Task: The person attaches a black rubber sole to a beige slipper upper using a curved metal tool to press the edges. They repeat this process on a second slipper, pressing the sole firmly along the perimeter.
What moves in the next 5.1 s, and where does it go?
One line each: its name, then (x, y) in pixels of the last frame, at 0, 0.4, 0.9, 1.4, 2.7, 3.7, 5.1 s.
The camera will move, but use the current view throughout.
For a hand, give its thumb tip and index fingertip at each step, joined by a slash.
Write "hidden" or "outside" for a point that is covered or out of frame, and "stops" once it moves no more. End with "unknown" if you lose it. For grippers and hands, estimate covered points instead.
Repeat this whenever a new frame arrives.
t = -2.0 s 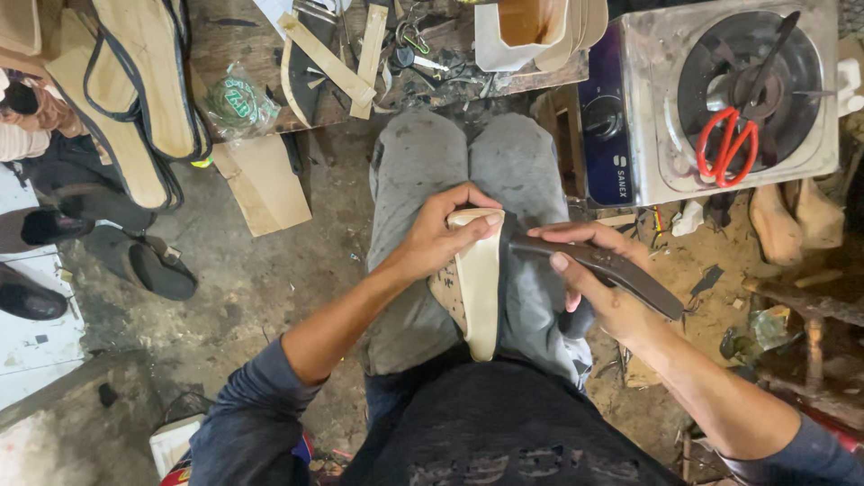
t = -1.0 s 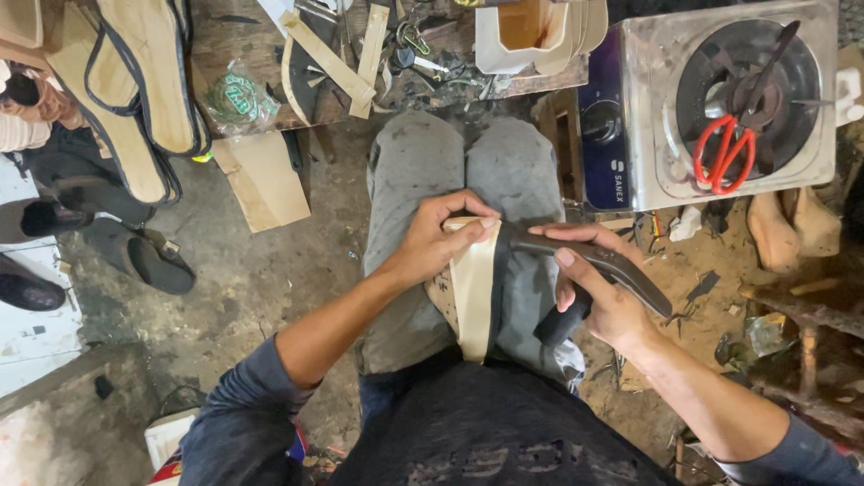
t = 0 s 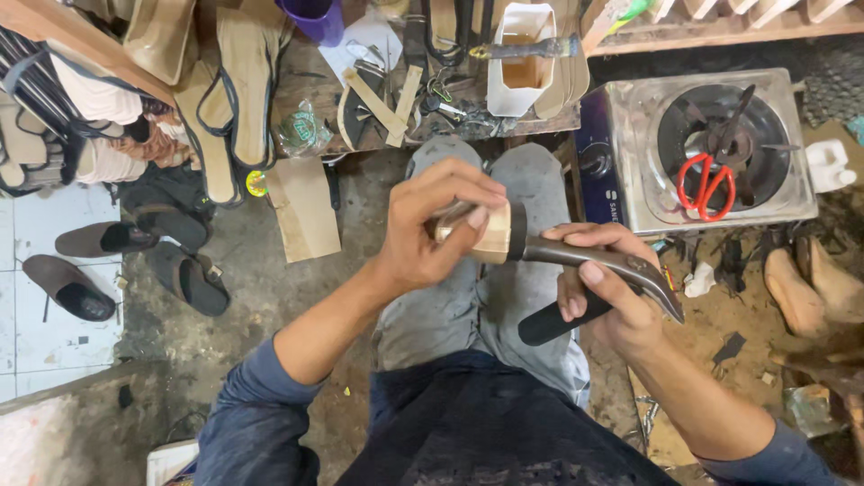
beige shoe with black rubber sole: (491, 232) (500, 230) (511, 210) (476, 263) (500, 242) stops
curved metal hammer with black handle: (601, 266) (599, 270) (652, 264) (592, 296) (590, 281) (580, 226) (575, 114)
left hand: (477, 213)/(484, 205) (499, 223)/(500, 220) (520, 233)/(506, 229) (430, 226)/(433, 197) (508, 278)/(499, 254) stops
right hand: (587, 267)/(575, 243) (596, 281)/(583, 252) (594, 280)/(587, 250) (580, 304)/(561, 281) (569, 271)/(558, 267) (559, 221)/(556, 216) (516, 151)/(514, 142)

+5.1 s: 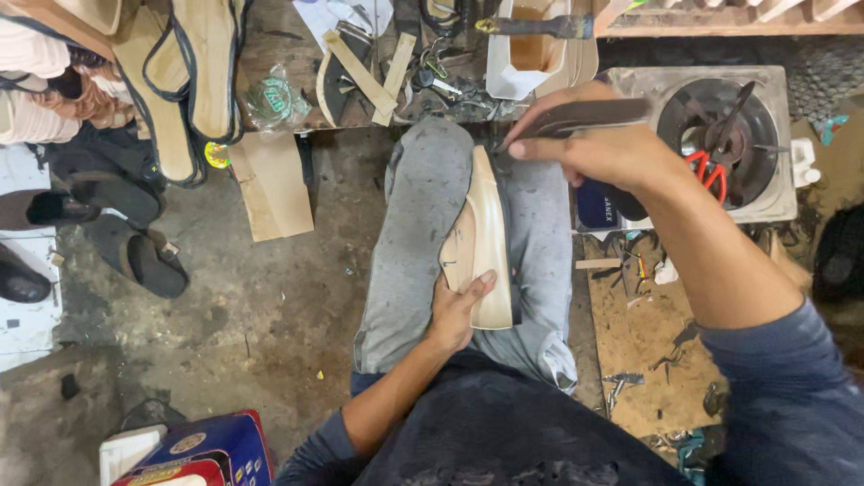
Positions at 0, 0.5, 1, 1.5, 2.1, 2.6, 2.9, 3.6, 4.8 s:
beige shoe with black rubber sole: (481, 243) (476, 243) (457, 198) (497, 154) (517, 177) (548, 208) (508, 172) (480, 174) (476, 163)
curved metal hammer with black handle: (590, 121) (575, 169) (525, 370) (525, 370) (525, 370) (525, 370) (525, 370) (616, 289) (561, 182)
left hand: (489, 278)/(484, 250) (488, 277)/(481, 251) (424, 249)/(430, 191) (448, 235)/(389, 79) (532, 250)/(522, 140) (581, 280)/(606, 180) (486, 169)/(466, 105) (421, 144)/(410, 119) (438, 140)/(426, 122)
right hand: (514, 154)/(512, 143) (521, 176)/(516, 164) (551, 291)/(550, 242) (579, 185)/(591, 115) (514, 173)/(538, 105) (537, 158)/(532, 111) (547, 225)/(565, 134) (576, 291)/(587, 275) (516, 185)/(510, 153)

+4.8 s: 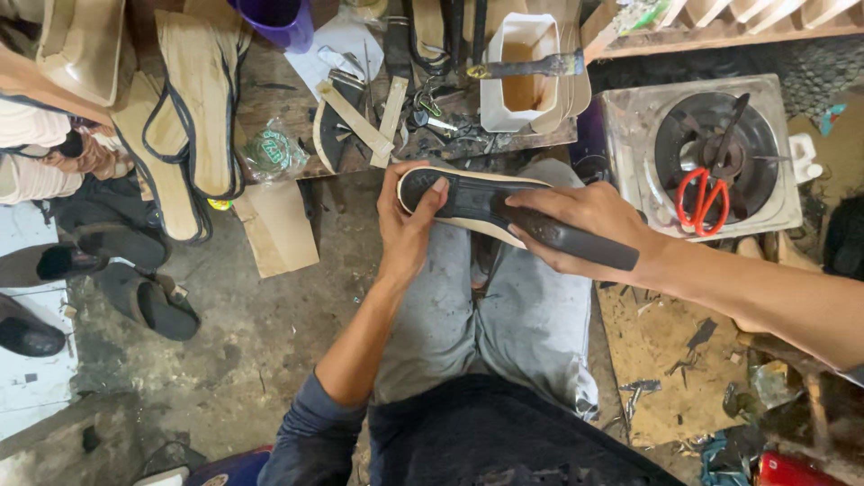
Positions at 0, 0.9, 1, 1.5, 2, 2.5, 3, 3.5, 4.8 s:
beige shoe with black rubber sole: (479, 203) (463, 211) (467, 212) (483, 208) (477, 211) (469, 205) (466, 207) (481, 203) (477, 192)
curved metal hammer with black handle: (570, 239) (627, 268) (640, 274) (648, 239) (615, 206) (567, 217) (635, 274) (616, 271) outside
left hand: (440, 184)/(426, 166) (403, 190)/(393, 175) (399, 189)/(390, 173) (417, 185)/(406, 168) (418, 188)/(405, 173) (418, 187)/(404, 171) (404, 177)/(395, 163) (428, 174)/(416, 162) (412, 173)/(403, 161)
right hand: (522, 230)/(514, 199) (562, 248)/(557, 221) (579, 254)/(576, 226) (579, 231)/(579, 204) (551, 221)/(544, 193) (516, 220)/(505, 195) (577, 265)/(569, 237) (565, 265)/(554, 237) (780, 417)/(816, 335)

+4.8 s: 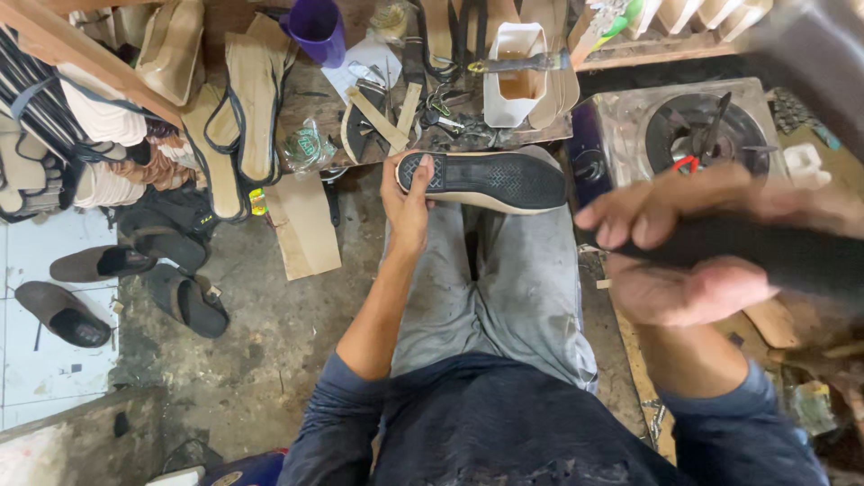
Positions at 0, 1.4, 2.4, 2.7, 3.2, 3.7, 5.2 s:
beige shoe with black rubber sole: (482, 181) (488, 178) (480, 181) (478, 181) (479, 182) (475, 198) (539, 190)
curved metal hammer with black handle: (790, 189) (481, 191) (626, 196) (629, 206) (613, 220) (567, 383) (567, 383)
left hand: (424, 163)/(417, 156) (383, 153)/(422, 146) (409, 170)/(408, 160) (410, 167)/(408, 159) (410, 166)/(408, 156) (360, 166)/(415, 147) (495, 233)/(457, 167)
right hand: (702, 258)/(715, 179) (464, 213)/(471, 200) (589, 224)/(583, 232) (592, 236)/(585, 248) (576, 245)/(576, 245) (612, 280)/(610, 278) (562, 215)/(587, 177)

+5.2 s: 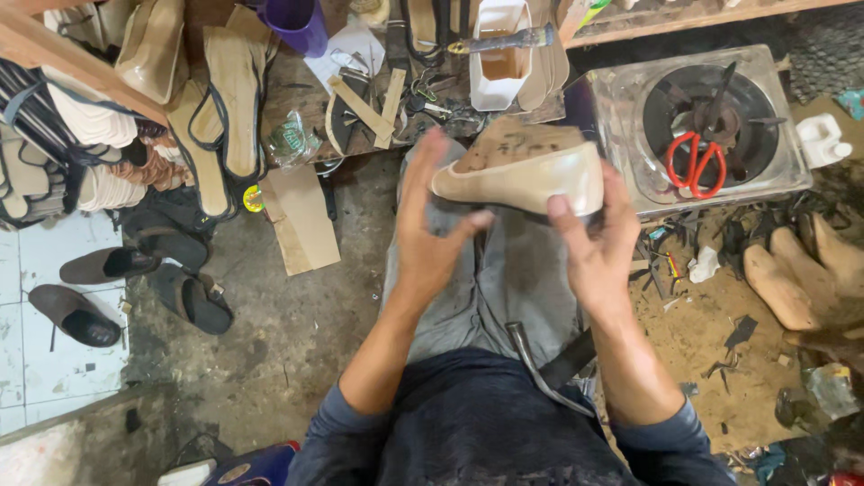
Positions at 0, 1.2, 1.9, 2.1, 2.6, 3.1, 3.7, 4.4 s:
beige shoe with black rubber sole: (524, 173) (545, 163) (578, 208) (588, 217) (535, 205) (519, 123) outside hidden
left hand: (479, 220)/(436, 152) (426, 193)/(419, 152) (579, 294)/(583, 243) (598, 311)/(602, 262) (493, 237)/(502, 202) (495, 214)/(479, 143) (449, 225)/(461, 202) (414, 219)/(422, 202)
right hand: (548, 198)/(575, 156) (665, 160)/(620, 127) (592, 152)/(552, 152) (593, 158)/(553, 156) (598, 187)/(534, 174) (543, 233)/(584, 145) outside unknown

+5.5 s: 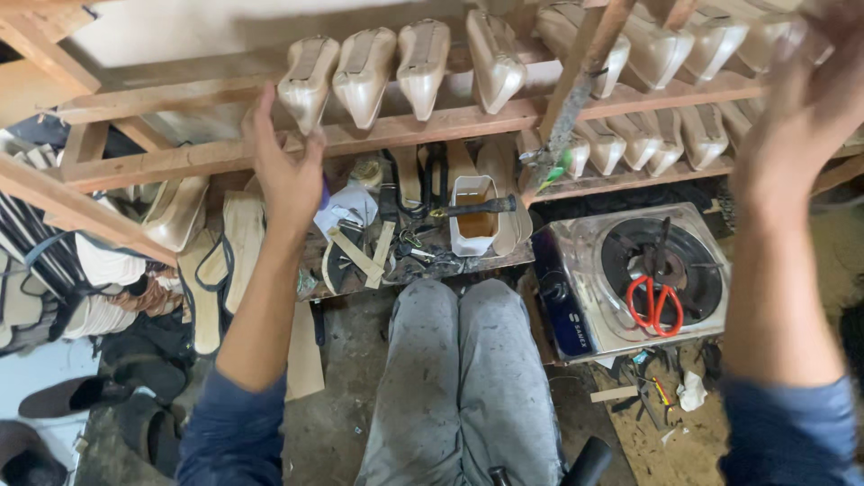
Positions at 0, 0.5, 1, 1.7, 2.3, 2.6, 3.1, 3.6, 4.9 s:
curved metal hammer with black handle: (581, 468) (581, 468) (581, 468) (581, 468) (581, 468) (581, 468) (531, 371) (513, 356) (510, 338)
beige shoe upper without sole: (306, 81) (291, 76) (230, 78) (466, 294) (458, 349) (418, 334) (401, 311) (409, 309) (412, 309)
left hand: (315, 139)/(270, 90) (305, 80)/(268, 61) (213, 85)/(204, 82) (464, 422)/(399, 365) (460, 341)/(455, 300) (429, 333)/(417, 293) (409, 291)/(393, 246) (415, 296)/(401, 251) (418, 293)/(403, 249)
right hand: (779, 33)/outside (499, 319)/(491, 307) (487, 344)/(479, 335) (452, 367)/(444, 304) (455, 413)/(455, 350) (548, 468)/(534, 419) (499, 407)/(506, 388) (481, 370)/(487, 342) (474, 340)/(475, 324)

